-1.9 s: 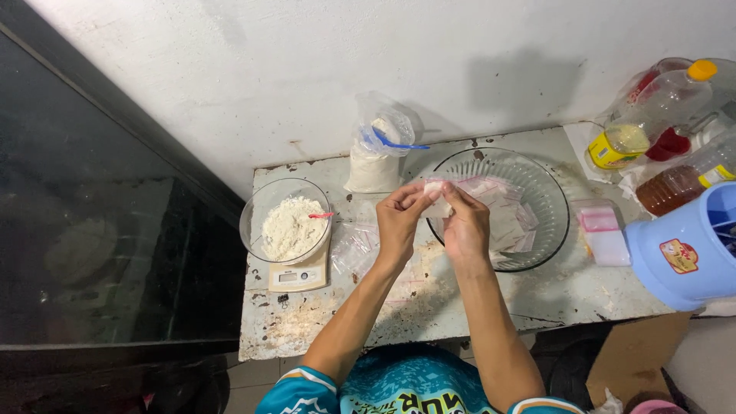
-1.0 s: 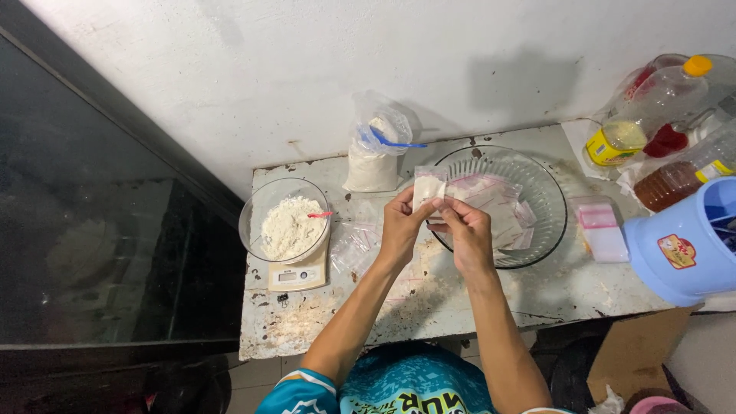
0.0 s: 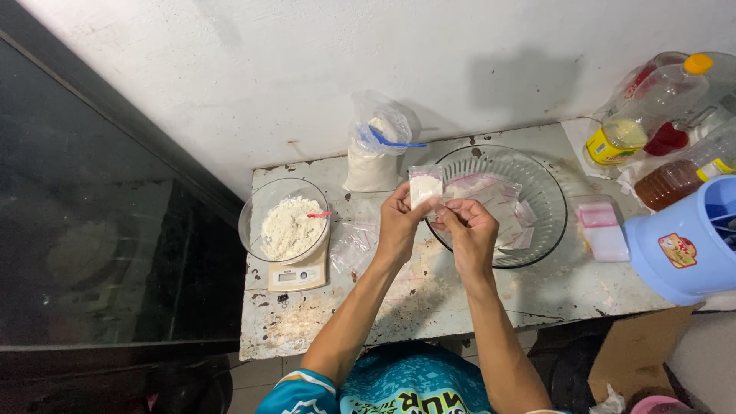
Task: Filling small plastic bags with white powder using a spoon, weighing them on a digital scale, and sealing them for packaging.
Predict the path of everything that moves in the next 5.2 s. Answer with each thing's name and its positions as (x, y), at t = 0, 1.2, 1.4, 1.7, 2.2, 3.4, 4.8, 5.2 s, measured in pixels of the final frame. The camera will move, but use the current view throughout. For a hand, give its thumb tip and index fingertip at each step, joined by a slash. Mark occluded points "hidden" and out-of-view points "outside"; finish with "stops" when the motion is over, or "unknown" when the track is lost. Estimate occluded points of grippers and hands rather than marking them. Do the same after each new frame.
small zip bag of white powder: (425, 190) (429, 191) (434, 193) (428, 199) (430, 198) (431, 203) (473, 191) (473, 197)
left hand: (437, 199)/(427, 180) (424, 191)/(419, 177) (430, 194)/(428, 180) (424, 195)/(424, 182) (430, 196)/(432, 182) (420, 191)/(421, 185) (429, 211)/(429, 205) (411, 209)/(417, 207)
right hand: (439, 209)/(447, 205) (435, 198)/(446, 188) (432, 191)/(439, 183) (435, 192)/(434, 189) (442, 191)/(436, 191) (440, 198)/(435, 195) (506, 172)/(480, 170) (515, 177)/(479, 174)

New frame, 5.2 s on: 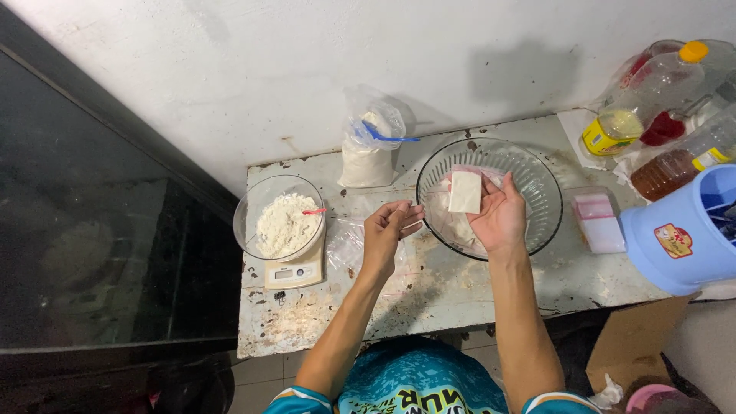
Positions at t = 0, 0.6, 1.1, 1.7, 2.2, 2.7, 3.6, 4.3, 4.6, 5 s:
small zip bag of white powder: (466, 191) (472, 209) (481, 222) stops
small clear zip bag: hidden hidden hidden hidden (371, 240) (364, 234) (361, 232) (357, 231) (356, 224) (355, 218)
left hand: (406, 204)/(412, 202) (400, 212)/(406, 209) (371, 219)/(375, 214) (363, 258)/(362, 247) (362, 255)/(359, 244) (359, 231)/(363, 214) (361, 221)/(355, 219) (347, 218)/(349, 221) (350, 226)/(345, 226) (362, 223)/(346, 198)
right hand: (510, 170)/(473, 168) (480, 198)/(485, 187) (489, 188)/(492, 181) (387, 249)/(386, 239) (384, 234)/(386, 236) (373, 229)/(371, 227) (363, 222)/(363, 221) (356, 220)/(358, 218) (364, 210)/(367, 212) (353, 217)/(358, 217)

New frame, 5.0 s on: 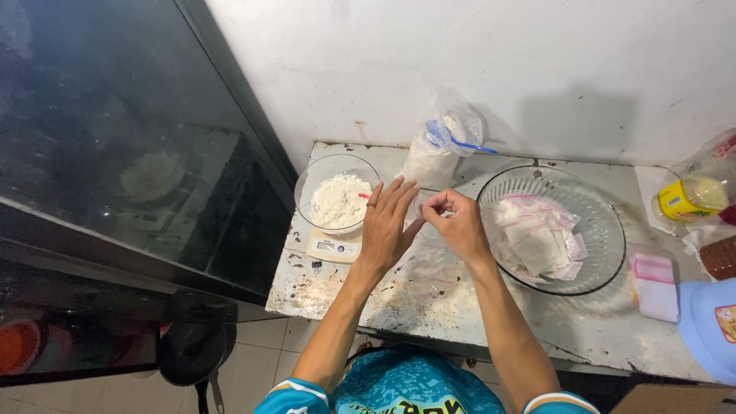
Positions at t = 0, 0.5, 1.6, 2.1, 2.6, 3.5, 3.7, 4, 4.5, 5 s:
small clear zip bag: (420, 209) (411, 215) (345, 208) (331, 210) (328, 209) (313, 208) (317, 207) (325, 204) (319, 202) (312, 204)
small pink plastic spoon: (365, 195) (365, 195) (365, 195) (366, 196) (364, 196) (352, 204) (356, 200) (364, 200) (359, 205) (344, 214)
left hand: (423, 216)/(418, 187) (421, 226)/(412, 198) (364, 203)/(349, 188) (348, 203)/(330, 190) (343, 204)/(328, 189) (327, 201)/(310, 189) (332, 202)/(316, 189) (339, 200)/(322, 187) (334, 199)/(318, 186) (327, 201)/(310, 187)
right hand: (418, 207)/(423, 209) (419, 214)/(414, 209) (394, 203)/(403, 189) (375, 199)/(376, 190) (371, 196)/(368, 190) (364, 200)/(360, 196) (374, 197)/(368, 193) (381, 196)/(377, 190) (368, 198)/(364, 197) (353, 208)/(351, 210)

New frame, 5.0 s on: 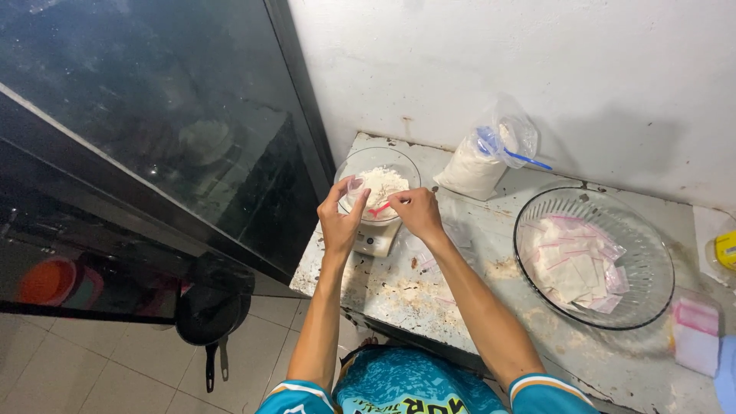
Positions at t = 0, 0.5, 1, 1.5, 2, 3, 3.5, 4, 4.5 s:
small clear zip bag: (354, 192) (368, 190) (384, 189) (352, 184) (346, 184) (380, 186) (366, 183) (369, 186) (406, 188)
small pink plastic spoon: (381, 207) (411, 179) (404, 178) (401, 186) (373, 205) (397, 176) (409, 179) (403, 190) (403, 190)
left hand: (369, 191)/(355, 175) (383, 189)/(366, 171) (397, 190)/(383, 171) (370, 181)/(353, 165) (361, 180)/(346, 164) (393, 188)/(380, 169) (380, 184)/(366, 166) (385, 186)/(371, 168) (415, 196)/(408, 174)
right hand: (390, 203)/(387, 204) (431, 178)/(428, 174) (419, 173)/(414, 167) (416, 181)/(412, 178) (384, 198)/(380, 199) (410, 174)/(403, 167) (421, 177)/(417, 173) (411, 186)/(426, 165) (411, 193)/(410, 188)

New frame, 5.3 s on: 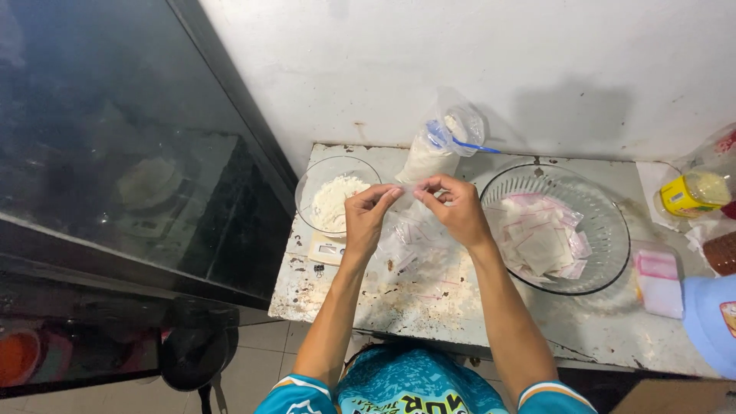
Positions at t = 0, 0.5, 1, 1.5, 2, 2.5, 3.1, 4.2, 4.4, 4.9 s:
small clear zip bag: (406, 198) (424, 199) (433, 198) (424, 189) (422, 188) (428, 189) (425, 196) (432, 197) stops
left hand: (403, 188)/(403, 184) (420, 192)/(419, 191) (426, 190)/(427, 187) (432, 195)/(428, 185) (431, 210)/(424, 197) (440, 208)/(431, 190) (450, 209)/(439, 185) (457, 213)/(445, 188) (454, 208)/(444, 190) (442, 201)/(433, 184)
right hand: (417, 195)/(416, 188) (433, 192)/(432, 195) (447, 186)/(444, 186) (436, 210)/(434, 206) (444, 207)/(439, 205) (446, 204)/(440, 207) (447, 207)/(440, 210) (459, 211)/(451, 214) stops

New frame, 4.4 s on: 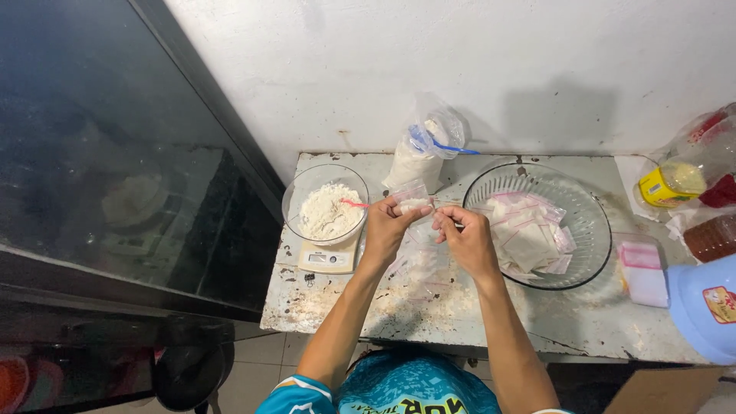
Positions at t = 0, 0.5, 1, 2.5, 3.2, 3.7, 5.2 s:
small clear zip bag: (414, 200) (417, 199) (419, 205) (446, 212) (462, 224) (469, 221) (446, 188)
left hand: (437, 211)/(426, 193) (424, 204)/(415, 188) (413, 199)/(410, 191) (467, 212)/(461, 205) (473, 231)/(457, 214) (492, 217)/(481, 210) (436, 193)/(437, 189)
right hand: (438, 215)/(433, 219) (437, 214)/(433, 218) (415, 225)/(417, 232) (446, 230)/(446, 235) (478, 223)/(476, 220) (488, 215)/(485, 210) (465, 179)/(463, 179)

